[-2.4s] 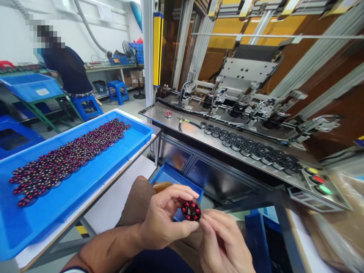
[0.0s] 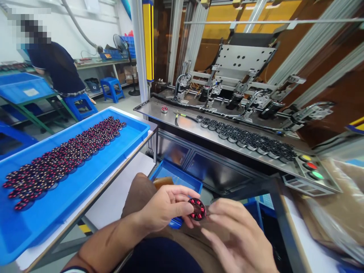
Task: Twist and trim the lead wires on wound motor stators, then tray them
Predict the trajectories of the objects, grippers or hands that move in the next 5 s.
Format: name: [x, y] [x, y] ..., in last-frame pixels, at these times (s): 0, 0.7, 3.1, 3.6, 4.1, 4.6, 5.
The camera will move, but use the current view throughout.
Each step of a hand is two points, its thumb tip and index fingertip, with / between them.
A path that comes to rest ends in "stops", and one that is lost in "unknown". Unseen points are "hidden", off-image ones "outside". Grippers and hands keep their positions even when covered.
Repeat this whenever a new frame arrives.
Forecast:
red-wound motor stator: [196, 209] [197, 228] [195, 215] [196, 204] [195, 193] [195, 201] [199, 209]
left hand: [195, 208]/[200, 199] [197, 230]/[204, 214] [185, 188]/[202, 226] [199, 222]/[194, 189] [195, 209]/[191, 188] [192, 208]/[203, 192] [193, 220]/[200, 186]
right hand: [212, 220]/[215, 212] [197, 208]/[189, 213] unknown

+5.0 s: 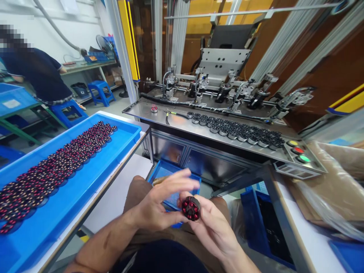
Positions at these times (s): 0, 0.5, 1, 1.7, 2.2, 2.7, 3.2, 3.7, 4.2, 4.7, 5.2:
red-wound motor stator: [191, 209] [190, 200] [189, 201] [182, 214] [155, 195] [137, 171] [142, 174] [174, 185] [173, 191] [171, 193] [172, 194]
green and black wire cutters: [171, 115] [171, 115] [171, 115] [171, 115] [171, 115] [168, 115] [182, 112] [193, 224] [190, 223] [189, 225] [189, 220]
left hand: [187, 220]/[190, 185] [195, 214]/[194, 187] [194, 213]/[193, 191] [182, 222]/[192, 207] [159, 205]/[162, 188] [141, 178]/[137, 164] [146, 182]/[145, 167] [176, 194]/[175, 177] [178, 201]/[176, 180] [171, 195]/[174, 186] [173, 198]/[175, 189]
right hand: [199, 207]/[185, 202] [197, 212]/[196, 204] [209, 204]/[207, 215] [212, 199]/[210, 206] [180, 174]/[181, 180] [165, 120]/[169, 115] [177, 107]/[174, 115] [190, 236]/[186, 206] [189, 230]/[185, 205] [190, 229]/[181, 203] [190, 230]/[182, 207]

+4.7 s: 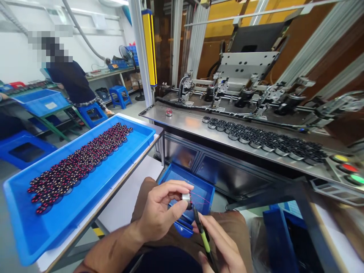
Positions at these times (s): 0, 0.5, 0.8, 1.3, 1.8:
red-wound motor stator: [187, 200] [187, 201] [187, 203] [189, 209] [187, 196]
green and black wire cutters: [204, 237] [203, 232] [204, 233] [207, 229] [207, 236]
left hand: [185, 202]/[190, 193] [187, 205]/[191, 196] [185, 205]/[191, 197] [189, 213]/[192, 203] [192, 207]/[192, 187]

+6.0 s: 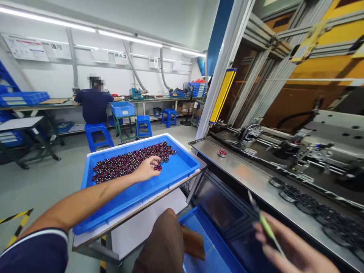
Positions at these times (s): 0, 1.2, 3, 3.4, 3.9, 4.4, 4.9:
red-wound motor stator: [222, 153] [222, 153] [226, 167] outside outside outside outside
left hand: [160, 172]/[161, 161] [172, 157]/[170, 145] [235, 167]/[225, 152] outside outside outside outside/[296, 269]

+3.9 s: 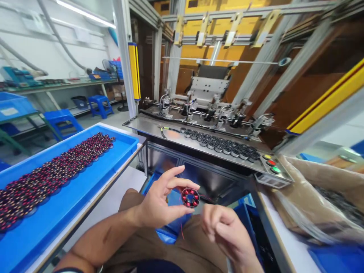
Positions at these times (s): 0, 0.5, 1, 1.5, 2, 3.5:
red-wound motor stator: [190, 198] [189, 192] [184, 187] [186, 200] [185, 200] [178, 201]
left hand: [193, 210]/[185, 167] [188, 200]/[185, 167] [186, 198]/[180, 163] [190, 218]/[184, 175] [184, 211]/[181, 178] [179, 205]/[185, 192]
right hand: [215, 223]/[213, 231] [186, 214]/[179, 218] [181, 227]/[181, 228] [193, 202]/[199, 222] [194, 208]/[199, 208] [186, 198]/[186, 204]

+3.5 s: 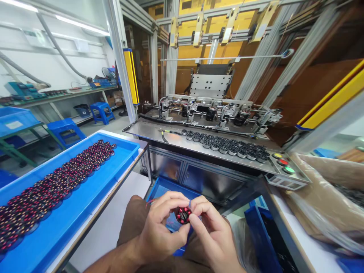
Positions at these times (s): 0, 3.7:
red-wound motor stator: [183, 215] [155, 202]
left hand: [185, 219]/[190, 204] [163, 217]/[160, 189]
right hand: [192, 212]/[193, 219] [169, 199]/[165, 196]

